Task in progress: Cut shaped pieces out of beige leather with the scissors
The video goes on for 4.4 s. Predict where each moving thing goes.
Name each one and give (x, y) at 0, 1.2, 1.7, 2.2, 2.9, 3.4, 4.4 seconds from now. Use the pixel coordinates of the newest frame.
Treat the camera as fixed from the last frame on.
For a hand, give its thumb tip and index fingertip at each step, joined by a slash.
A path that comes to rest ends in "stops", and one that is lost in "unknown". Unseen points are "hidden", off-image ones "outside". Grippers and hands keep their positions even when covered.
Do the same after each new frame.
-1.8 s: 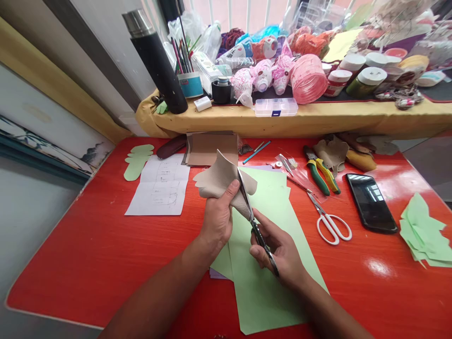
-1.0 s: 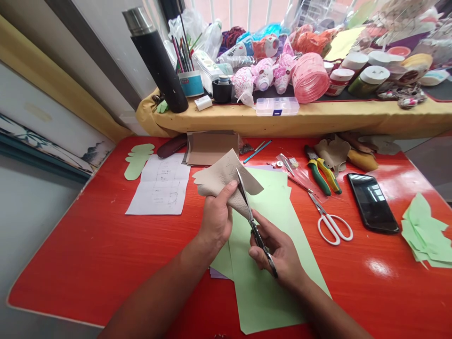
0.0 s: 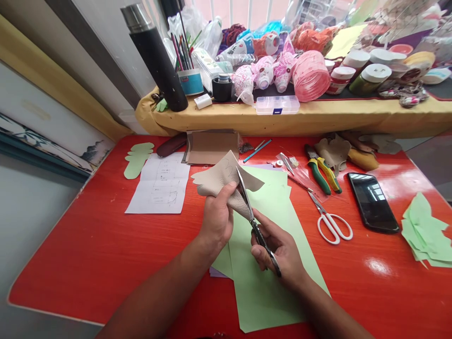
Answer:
right hand: (249, 245)/(245, 207) (250, 239)/(247, 206) (249, 236)/(247, 207) (249, 237)/(247, 207) (252, 235)/(250, 206) (251, 235)/(249, 207) (249, 238)/(248, 207)

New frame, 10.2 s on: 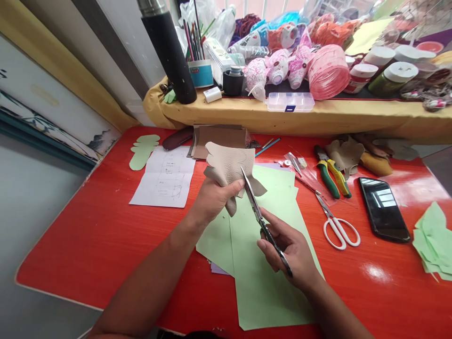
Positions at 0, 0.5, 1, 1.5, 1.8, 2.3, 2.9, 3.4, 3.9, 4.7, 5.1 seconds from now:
left hand: (243, 180)/(238, 188) (240, 181)/(234, 185) (237, 182)/(230, 188) (236, 183)/(227, 188) (235, 184)/(227, 188) (235, 184)/(227, 186) (234, 178)/(224, 187) (235, 182)/(225, 188) (233, 182)/(227, 186) stops

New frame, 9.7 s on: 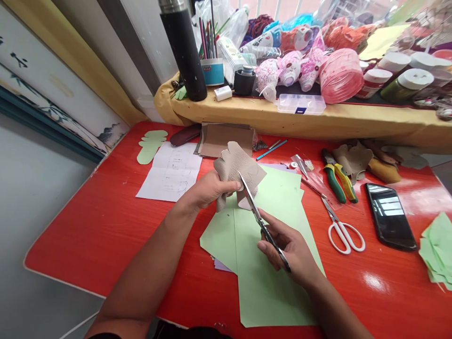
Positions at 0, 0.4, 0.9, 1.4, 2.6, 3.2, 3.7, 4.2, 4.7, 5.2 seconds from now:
beige leather piece: (238, 170) (238, 171) (238, 170) (238, 171) (270, 198) (267, 207) (269, 206) (268, 215) (264, 205) (245, 181)
dark metal scissors: (261, 222) (261, 223) (261, 222) (261, 222) (297, 203) (292, 204) (292, 204) (292, 205) (295, 208) (278, 221)
left hand: (242, 185)/(233, 186) (242, 186)/(232, 186) (242, 185)/(233, 185) (242, 185)/(232, 186) (277, 221)/(259, 219) (281, 218)/(273, 204) (280, 210)/(269, 199) (283, 218)/(277, 212) (275, 191)/(266, 191) (244, 166)/(244, 159)
right hand: (257, 237)/(251, 209) (256, 235)/(252, 211) (255, 238)/(251, 209) (256, 238)/(252, 209) (290, 215)/(286, 190) (285, 221)/(280, 191) (286, 221)/(280, 190) (285, 221)/(280, 190) (293, 221)/(284, 189) (279, 241)/(266, 199)

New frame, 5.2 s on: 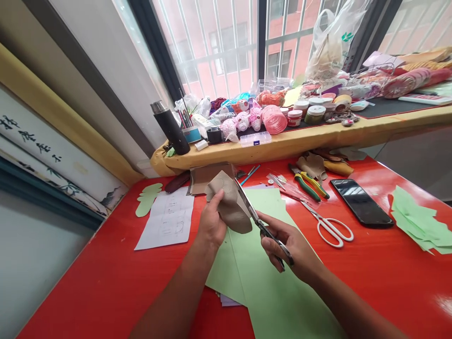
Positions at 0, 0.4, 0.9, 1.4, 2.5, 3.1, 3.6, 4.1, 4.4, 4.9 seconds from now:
beige leather piece: (229, 201) (218, 194) (224, 195) (233, 199) stops
dark metal scissors: (260, 224) (253, 230) (254, 230) (257, 226) (257, 229) stops
left hand: (223, 188)/(224, 184) (208, 182)/(211, 181) (212, 182)/(216, 180) (225, 186)/(228, 184) (232, 190)/(229, 187) stops
right hand: (258, 236)/(250, 211) (255, 246)/(242, 220) (256, 246)/(243, 219) (259, 242)/(246, 214) (254, 245)/(246, 217) stops

